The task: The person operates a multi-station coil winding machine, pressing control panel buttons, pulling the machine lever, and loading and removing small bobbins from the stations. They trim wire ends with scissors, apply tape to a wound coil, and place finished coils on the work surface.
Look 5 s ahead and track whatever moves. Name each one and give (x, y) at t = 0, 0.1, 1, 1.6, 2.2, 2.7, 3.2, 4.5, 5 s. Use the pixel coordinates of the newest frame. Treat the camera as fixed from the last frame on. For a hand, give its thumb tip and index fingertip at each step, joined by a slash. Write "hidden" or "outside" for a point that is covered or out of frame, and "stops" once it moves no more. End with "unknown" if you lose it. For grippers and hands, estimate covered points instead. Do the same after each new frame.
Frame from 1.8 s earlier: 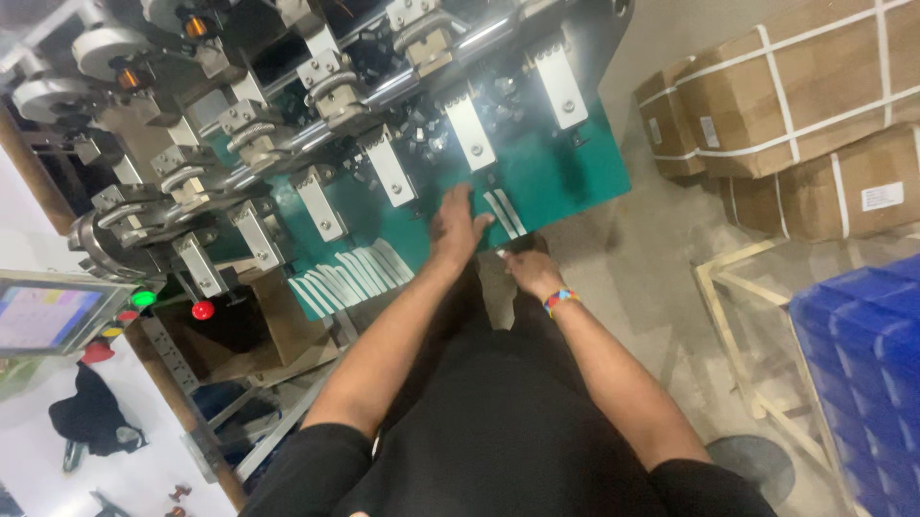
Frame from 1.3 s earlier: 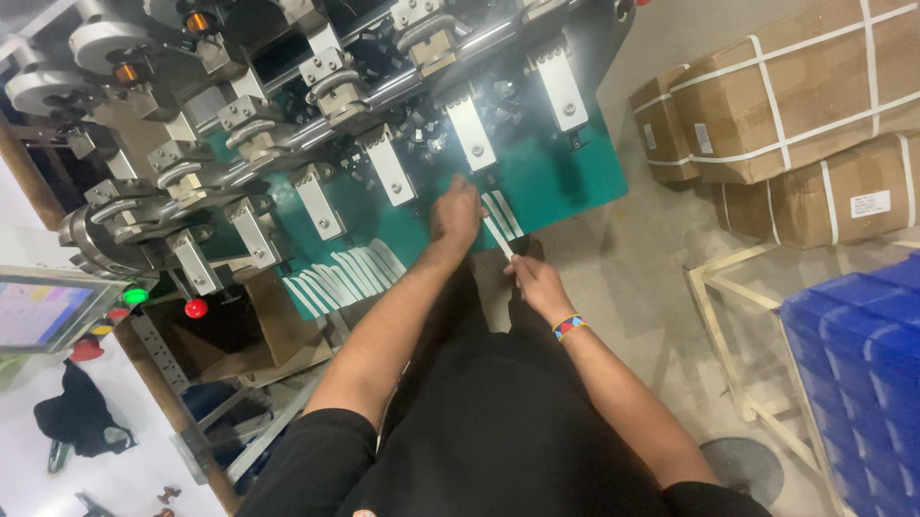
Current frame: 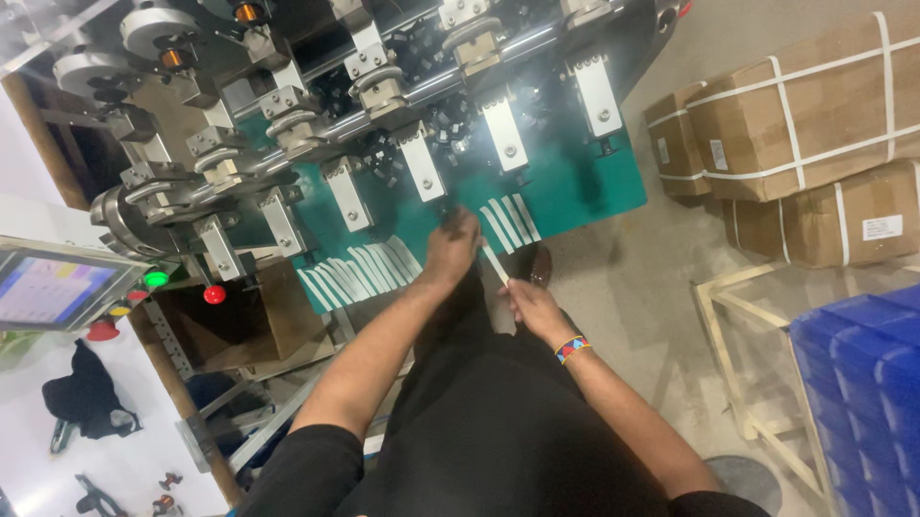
roll of cream tape: (513, 297) (511, 284) (495, 281) (490, 275) (492, 282) (482, 304) (545, 272) (562, 168) (562, 168)
short lever with red knob: (214, 294) (214, 294) (214, 294) (214, 294) (214, 294) (214, 294) (214, 294) (208, 282) (196, 281)
white tape strip: (494, 263) (493, 248) (487, 229) stops
left hand: (485, 241)/(475, 234) (483, 218)/(473, 211) (472, 224)/(457, 206) (462, 220)/(454, 204) (455, 224)/(451, 217) (453, 252)/(446, 250) (425, 297)/(414, 285) (205, 253)/(249, 255) (188, 249)/(218, 227)
right hand: (503, 283)/(497, 293) (507, 267)/(500, 283) (487, 268)/(489, 286) (485, 265)/(485, 283) (482, 274)/(483, 293) (470, 288)/(463, 296) (526, 283)/(531, 269) unknown

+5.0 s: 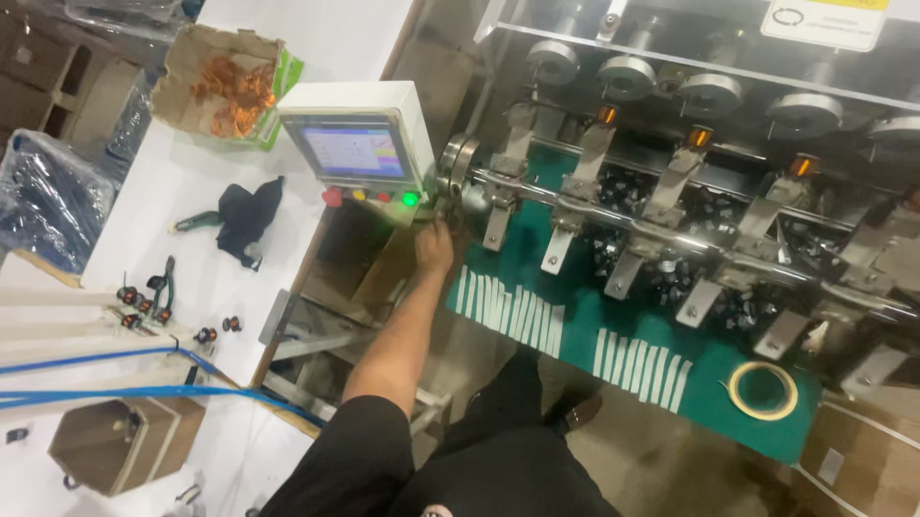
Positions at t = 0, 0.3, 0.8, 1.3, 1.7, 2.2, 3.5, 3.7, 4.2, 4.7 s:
roll of cream tape: (763, 391) (763, 391) (777, 397) (616, 444) (584, 419) (580, 402) (560, 387) (557, 388) (561, 384) (561, 311)
steel shaft with bobbin holder arms: (664, 238) (693, 248) stops
left hand: (437, 200)/(455, 198) (400, 187)/(430, 183) (467, 301)/(472, 300) (580, 435)/(577, 413) (583, 347)/(574, 343) (581, 346)/(586, 312) (586, 317)/(578, 325) (548, 364)/(549, 335) (567, 321)/(570, 300) (476, 384)/(469, 380)

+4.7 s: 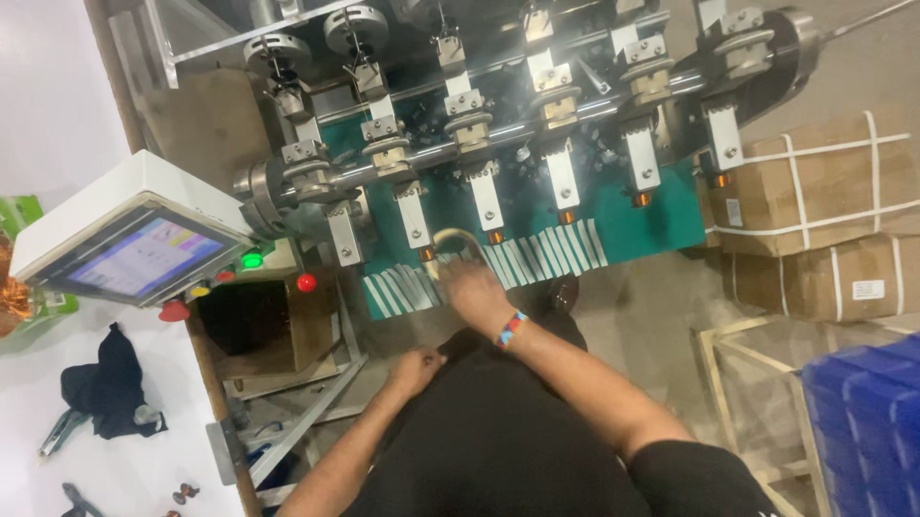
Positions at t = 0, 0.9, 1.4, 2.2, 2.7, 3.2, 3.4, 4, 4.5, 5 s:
roll of cream tape: (457, 254) (391, 216) stops
black-handled scissors: hidden (631, 227) outside outside (681, 55) (811, 98) (733, 61) (706, 126) (554, 91) (572, 155)
left hand: (445, 358)/(438, 358) (572, 287)/(570, 286) outside/(659, 2) (731, 7)/outside (593, 27)/(579, 38) (644, 17)/(637, 24) (586, 20)/(568, 24) (547, 46)/(543, 48) (425, 68)/(412, 78) (448, 30)/(438, 25)
right hand: (451, 292)/(447, 270) (641, 233)/(629, 213) (867, 18)/outside outside (702, 68)/(682, 17) (842, 113)/(798, 72) (756, 87)/(722, 28) (731, 136)/(687, 98) (571, 117)/(556, 55) (597, 167)/(572, 119)

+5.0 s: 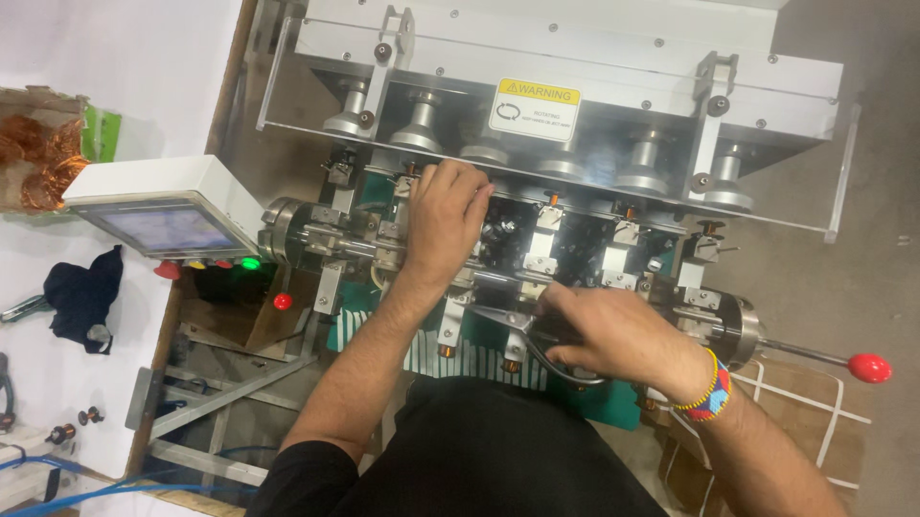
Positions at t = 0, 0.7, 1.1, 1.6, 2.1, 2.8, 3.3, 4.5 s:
black-handled scissors: (539, 333) (577, 379) (464, 265) (461, 324) (507, 429) (592, 473) (601, 434) hidden
left hand: (489, 192)/(483, 186) (504, 213)/(499, 210) (394, 192)/(382, 194) (404, 200)/(402, 200) (494, 241)/(457, 234) (472, 206)/(468, 199) (511, 200)/(501, 199) (668, 395)/(672, 370)
right hand: (553, 354)/(553, 305) (588, 403)/(570, 350) (474, 294)/(482, 238) (467, 345)/(469, 302) (511, 455)/(515, 413) (608, 498)/(599, 457) (596, 444)/(599, 426) (645, 407)/(645, 395)

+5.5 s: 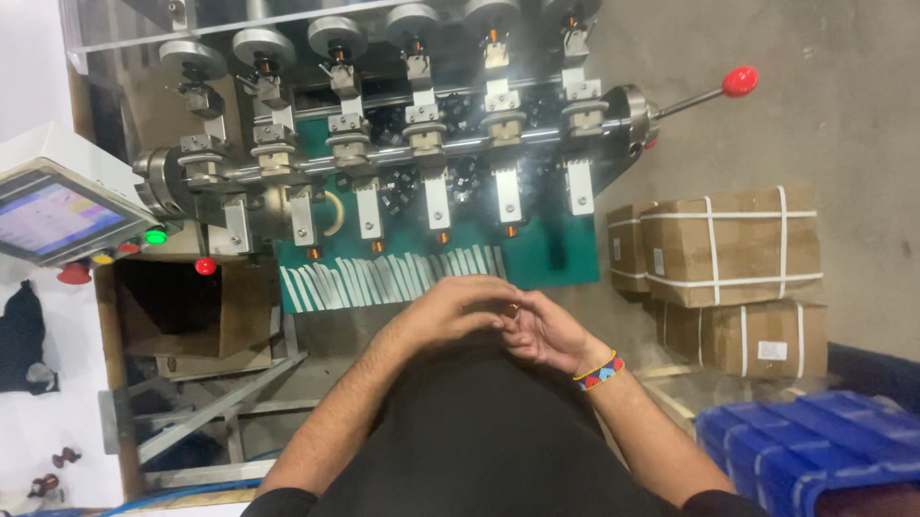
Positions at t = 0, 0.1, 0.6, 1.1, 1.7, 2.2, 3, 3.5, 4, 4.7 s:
copper coil on black bobbin: (512, 309) (488, 316) (418, 304) (446, 339) (486, 267) (445, 284) (447, 297) (388, 318) (415, 314) hidden
white tape strip: (500, 263) (500, 263) (500, 263) (500, 263) (500, 263) (500, 263) (453, 309) (386, 317) (418, 321) hidden
left hand: (498, 323)/(521, 295) (471, 328)/(491, 300) (408, 324)/(407, 293) (436, 343)/(448, 320) (482, 284)/(482, 254) (447, 295)/(437, 275) (439, 311)/(443, 283) (373, 325)/(383, 306) (413, 337)/(423, 290) (460, 280)/(456, 268)
right hand: (522, 291)/(504, 314) (496, 292)/(480, 322) (432, 302)/(412, 301) (461, 324)/(462, 331) (488, 316)/(487, 323) (498, 249)/(498, 239) (461, 331)/(459, 333) (397, 315)/(398, 297) (427, 324)/(431, 315) (525, 281)/(527, 281)

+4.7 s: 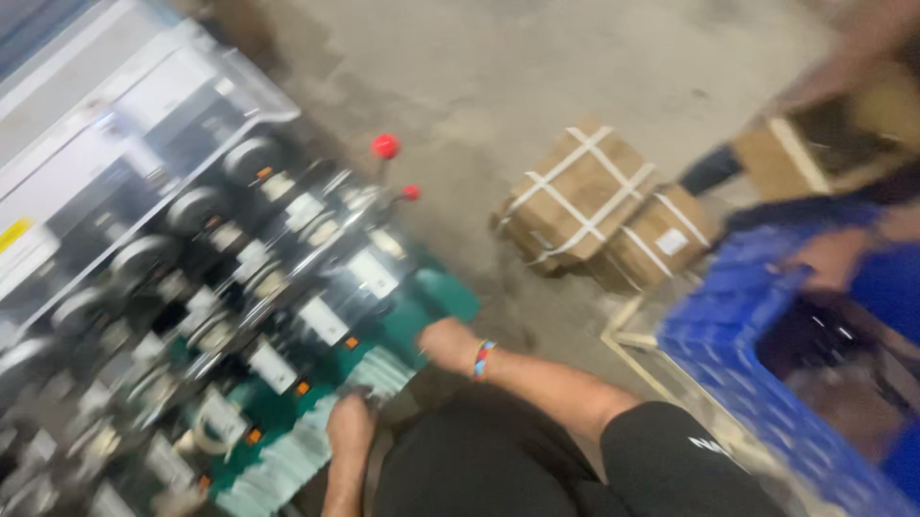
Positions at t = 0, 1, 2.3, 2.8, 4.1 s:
copper coil on black bobbin: (352, 342) hidden (349, 393) (355, 428) (301, 453)
white tape strip: (391, 367) (391, 367) (391, 367) (369, 373) (298, 477)
left hand: (382, 395)/(374, 386) (380, 343)/(389, 356) (350, 406)/(341, 387) (360, 439)/(344, 424) (286, 479)/(287, 451)
right hand: (436, 352)/(437, 350) (354, 339)/(368, 344) (378, 414)/(380, 412) (374, 375)/(374, 372) (324, 476)/(328, 471)

